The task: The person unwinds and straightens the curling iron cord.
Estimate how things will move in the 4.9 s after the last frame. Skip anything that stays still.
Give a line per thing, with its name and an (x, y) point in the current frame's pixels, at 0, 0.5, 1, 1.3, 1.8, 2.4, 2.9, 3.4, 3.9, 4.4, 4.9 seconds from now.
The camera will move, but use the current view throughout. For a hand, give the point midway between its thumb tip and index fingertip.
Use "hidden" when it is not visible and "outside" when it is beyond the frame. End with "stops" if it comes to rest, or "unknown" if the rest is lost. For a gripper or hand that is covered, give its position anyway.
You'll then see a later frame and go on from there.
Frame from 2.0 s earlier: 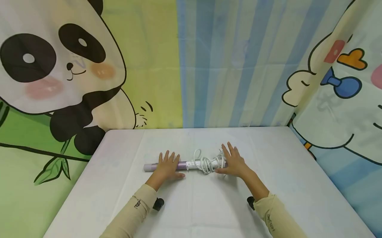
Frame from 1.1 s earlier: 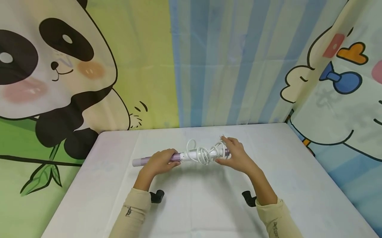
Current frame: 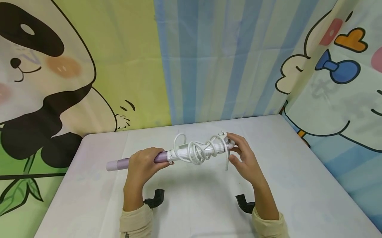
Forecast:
purple and white curling iron with cord: (173, 155) (173, 155) (171, 156) (171, 157) (172, 158) (172, 159) (171, 159) (170, 158) (169, 158) (163, 156) (161, 154)
left hand: (166, 160) (166, 159) (164, 161) (165, 161) (164, 164) (165, 164) (163, 163) (162, 162) (160, 161) (156, 161) (152, 159)
right hand: (225, 145) (239, 137) (238, 137) (226, 146) (223, 149) (222, 151) (221, 151) (219, 151) (217, 152) (215, 150) (212, 152)

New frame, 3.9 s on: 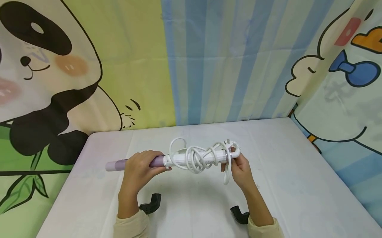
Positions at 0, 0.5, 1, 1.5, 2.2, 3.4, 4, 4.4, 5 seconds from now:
purple and white curling iron with cord: (173, 160) (167, 158) (165, 156) (163, 155) (167, 156) (169, 157) (164, 155) stops
left hand: (163, 163) (159, 162) (155, 160) (157, 159) (162, 159) stops
right hand: (223, 155) (221, 154) (217, 156) (238, 152) (257, 157) (251, 148) (271, 146) (273, 147) (247, 168)

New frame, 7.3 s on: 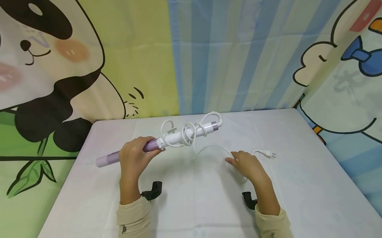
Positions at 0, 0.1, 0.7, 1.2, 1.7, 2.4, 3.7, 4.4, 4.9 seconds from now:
purple and white curling iron with cord: (161, 142) (161, 142) (169, 143) (171, 143) (175, 150) (167, 141) (158, 137) (165, 138) (166, 140)
left hand: (156, 146) (157, 146) (165, 147) (167, 147) (171, 152) (162, 145) (153, 141) (161, 143) (162, 144)
right hand: (228, 158) (231, 153) (220, 150) (217, 156) (234, 144) (245, 145) (295, 136) (308, 137) (279, 149)

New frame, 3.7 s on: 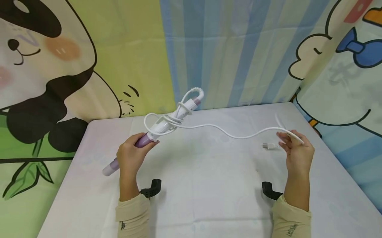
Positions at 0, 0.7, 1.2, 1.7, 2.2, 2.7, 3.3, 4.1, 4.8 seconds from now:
purple and white curling iron with cord: (153, 135) (160, 136) (162, 138) (170, 140) (174, 140) (170, 140) (180, 151) (161, 134) (169, 137)
left hand: (148, 139) (156, 141) (158, 142) (166, 143) (170, 143) (167, 143) (176, 152) (156, 135) (165, 137)
right hand: (290, 130) (303, 131) (275, 143) (244, 132) (207, 156) (215, 148) (241, 134) (227, 157) (220, 147)

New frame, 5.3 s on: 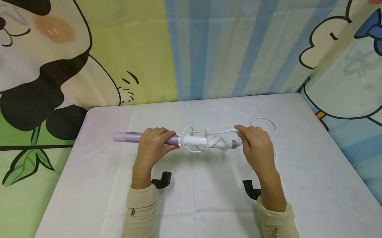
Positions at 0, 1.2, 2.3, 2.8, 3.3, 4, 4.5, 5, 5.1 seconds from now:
purple and white curling iron with cord: (180, 141) (173, 133) (161, 128) (169, 132) (176, 137) (169, 130) (177, 131) stops
left hand: (175, 141) (167, 134) (156, 129) (165, 132) (170, 136) (164, 130) (172, 132) stops
right hand: (237, 131) (229, 149) (244, 151) (218, 149) (252, 128) (237, 134) (219, 138) (217, 141) (220, 140)

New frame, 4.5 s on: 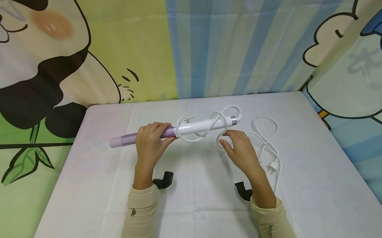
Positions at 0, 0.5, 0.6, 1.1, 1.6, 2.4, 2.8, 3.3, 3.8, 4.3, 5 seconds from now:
purple and white curling iron with cord: (177, 131) (177, 132) (176, 131) (173, 136) (166, 130) (181, 135) (178, 134) (181, 140) (176, 135) (172, 131) (164, 130)
left hand: (172, 131) (172, 132) (171, 132) (168, 136) (162, 133) (176, 137) (175, 136) (177, 141) (169, 136) (167, 132) (159, 131)
right hand: (221, 138) (218, 141) (221, 140) (249, 127) (231, 147) (190, 154) (193, 158) (238, 135) (243, 140) (206, 145) (237, 135)

